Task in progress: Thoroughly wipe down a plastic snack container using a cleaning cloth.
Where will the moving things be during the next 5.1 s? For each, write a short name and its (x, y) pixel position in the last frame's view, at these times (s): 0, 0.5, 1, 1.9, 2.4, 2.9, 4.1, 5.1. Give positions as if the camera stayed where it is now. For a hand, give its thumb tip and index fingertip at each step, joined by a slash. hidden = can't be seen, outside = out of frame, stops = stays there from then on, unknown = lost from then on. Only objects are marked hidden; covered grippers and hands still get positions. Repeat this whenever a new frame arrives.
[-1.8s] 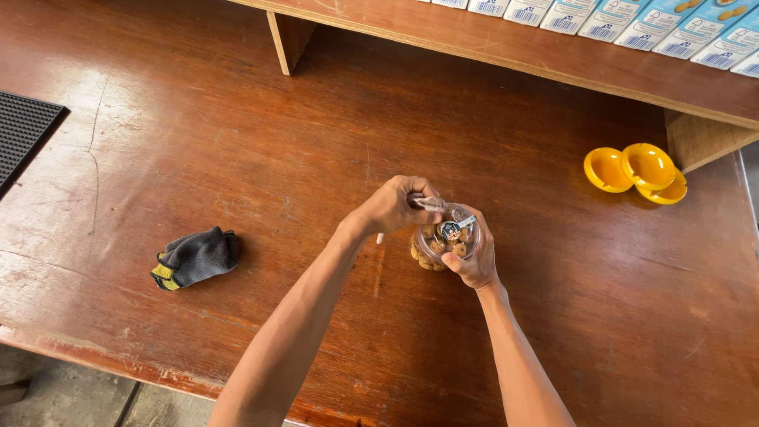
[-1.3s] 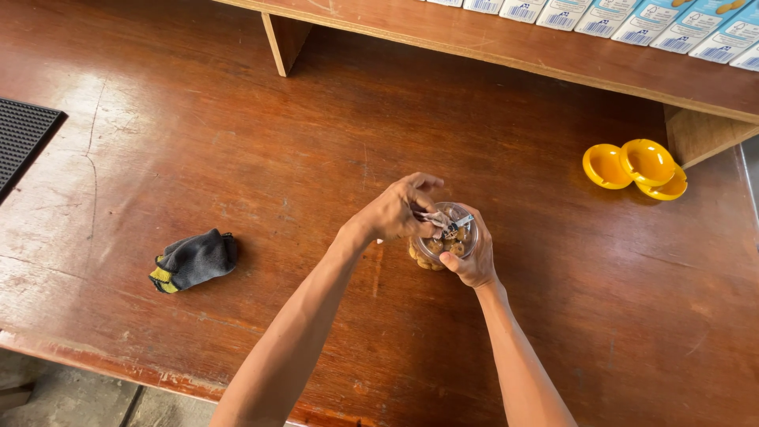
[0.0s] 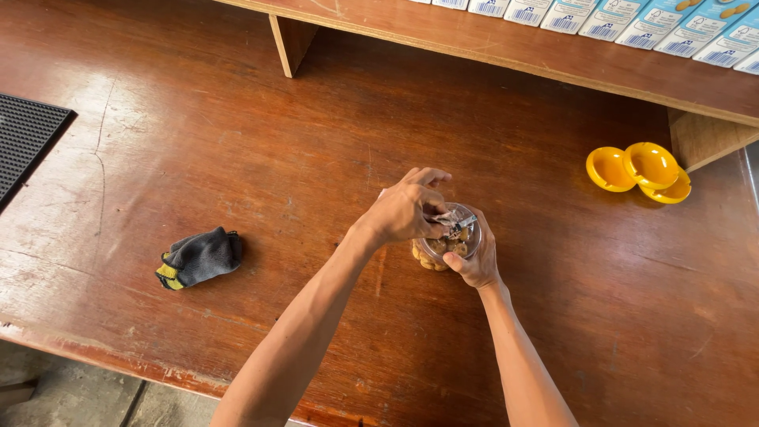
clear plastic cookie jar: (446, 238) (446, 239) (447, 245) (454, 261) (450, 256) (448, 255) (444, 242) (442, 242)
pink cleaning cloth: (439, 218) (440, 220) (464, 215) (489, 242) (482, 229) (486, 227) (427, 197) (417, 199)
left hand: (439, 236)/(443, 220) (442, 238)/(447, 223) (473, 228)/(471, 221) (494, 252)/(490, 244) (486, 237)/(483, 226) (486, 237)/(487, 226) (450, 215)/(439, 204) (432, 222)/(422, 209)
right hand: (437, 259)/(452, 208) (436, 261)/(452, 209) (436, 262)/(446, 226) (429, 261)/(444, 220) (431, 259)/(448, 221) (437, 259)/(457, 222) (436, 264)/(449, 214) (435, 266)/(447, 212)

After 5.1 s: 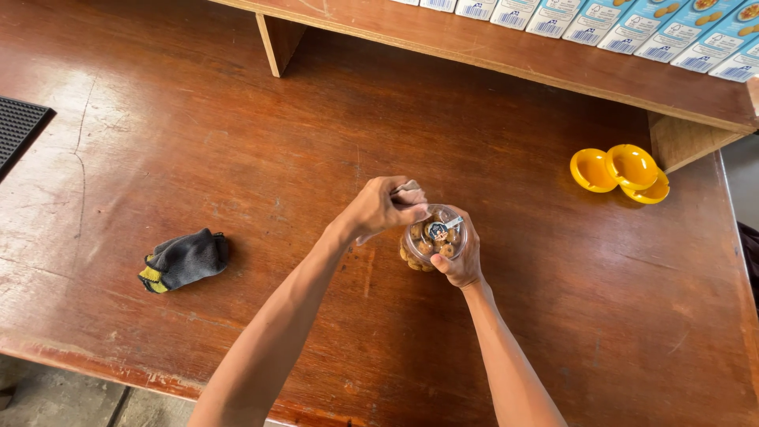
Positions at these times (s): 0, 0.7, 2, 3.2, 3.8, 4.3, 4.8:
clear plastic cookie jar: (433, 238) (433, 238) (435, 240) (426, 263) stops
pink cleaning cloth: (408, 196) (405, 199) (411, 208) (467, 248) (455, 250) (472, 249) (473, 248)
left hand: (423, 219)/(413, 206) (424, 221)/(414, 207) (429, 234)/(420, 218) (465, 261)/(465, 247) (453, 259)/(453, 247) (460, 252)/(465, 251) (460, 256)/(467, 248)
right hand: (426, 262)/(438, 209) (425, 262)/(437, 211) (428, 264)/(440, 212) (425, 259)/(433, 247) (424, 258)/(436, 230) (431, 250)/(431, 245) (430, 260)/(434, 238)

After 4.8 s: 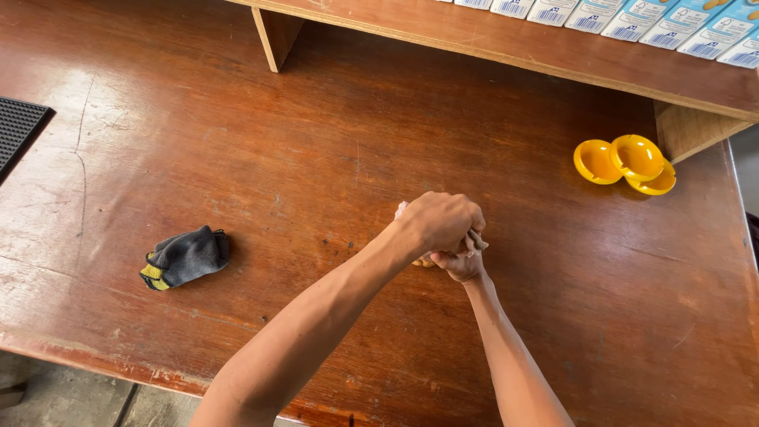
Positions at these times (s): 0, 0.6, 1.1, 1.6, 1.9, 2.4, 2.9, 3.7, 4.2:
clear plastic cookie jar: (428, 257) (443, 247) (441, 243) (437, 233) (439, 233) (440, 232) (431, 245) (441, 238) (441, 238)
pink cleaning cloth: (474, 240) (481, 215) (474, 208) (426, 195) (423, 198) (414, 201) (461, 218) (451, 210) (486, 193)
left hand: (461, 248)/(468, 239) (470, 221)/(470, 215) (474, 215)/(470, 206) (436, 185)/(421, 187) (420, 189)/(414, 197) (418, 192)/(414, 190) (460, 221)/(463, 208) (430, 221)/(426, 195) (450, 196)/(454, 170)
right hand: (432, 253)/(435, 230) (421, 258)/(445, 204) (426, 254)/(443, 210) (428, 258)/(440, 205) (428, 260)/(439, 204) (427, 261)/(440, 205) (450, 235)/(438, 208) (459, 227)/(474, 204) (491, 201)/(505, 196)

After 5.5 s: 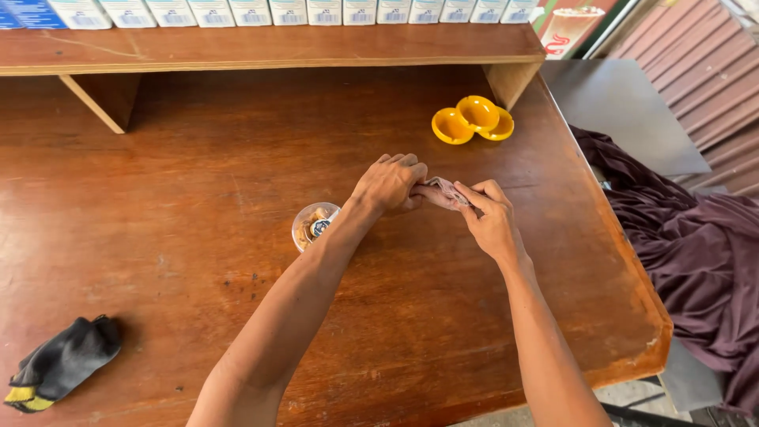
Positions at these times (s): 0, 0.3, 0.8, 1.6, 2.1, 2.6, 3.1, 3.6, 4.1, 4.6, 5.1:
clear plastic cookie jar: (315, 227) (315, 227) (315, 227) (315, 227) (315, 227) (324, 225) (331, 221) (330, 207) (309, 170) (314, 148) (404, 148)
pink cleaning cloth: (440, 193) (438, 207) (423, 224) (413, 234) stops
left hand: (418, 196)/(415, 186) (414, 214)/(417, 195) (404, 228)/(407, 212) (393, 197)/(388, 175) (340, 198)/(333, 173) (323, 222)/(309, 175) (324, 263)/(303, 197) (321, 254)/(302, 189) (299, 220)/(275, 147) (301, 200)/(279, 122) (414, 195)/(392, 121)
right hand: (460, 206)/(456, 185) (457, 218)/(449, 200) (439, 233)/(430, 221) (410, 207)/(414, 168) (350, 217)/(350, 171) (315, 261)/(315, 181) (314, 265)/(326, 189) (311, 255)/(322, 178) (285, 226)/(295, 139) (288, 208)/(306, 117) (389, 202)/(419, 128)

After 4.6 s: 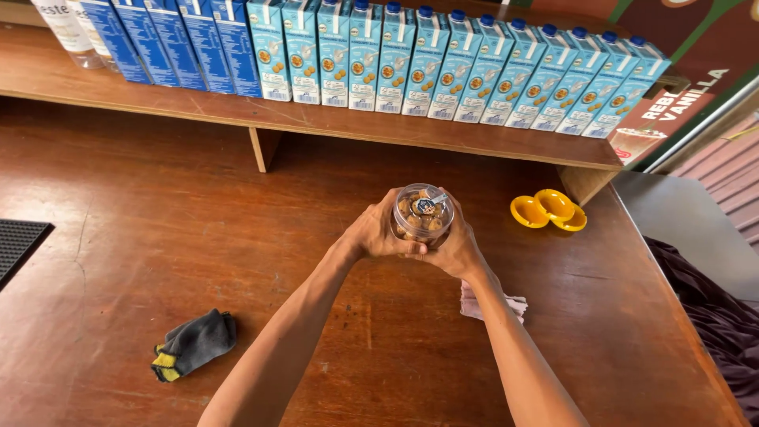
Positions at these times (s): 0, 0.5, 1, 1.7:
clear plastic cookie jar: (423, 213) (505, 226) (598, 248) (600, 218)
left hand: (433, 249)/(420, 188) (522, 261)/(505, 201) (636, 292)/(605, 227) (622, 249)/(604, 194)
right hand: (409, 255)/(438, 188) (492, 265)/(525, 209) (592, 288)/(627, 229) (595, 251)/(631, 196)

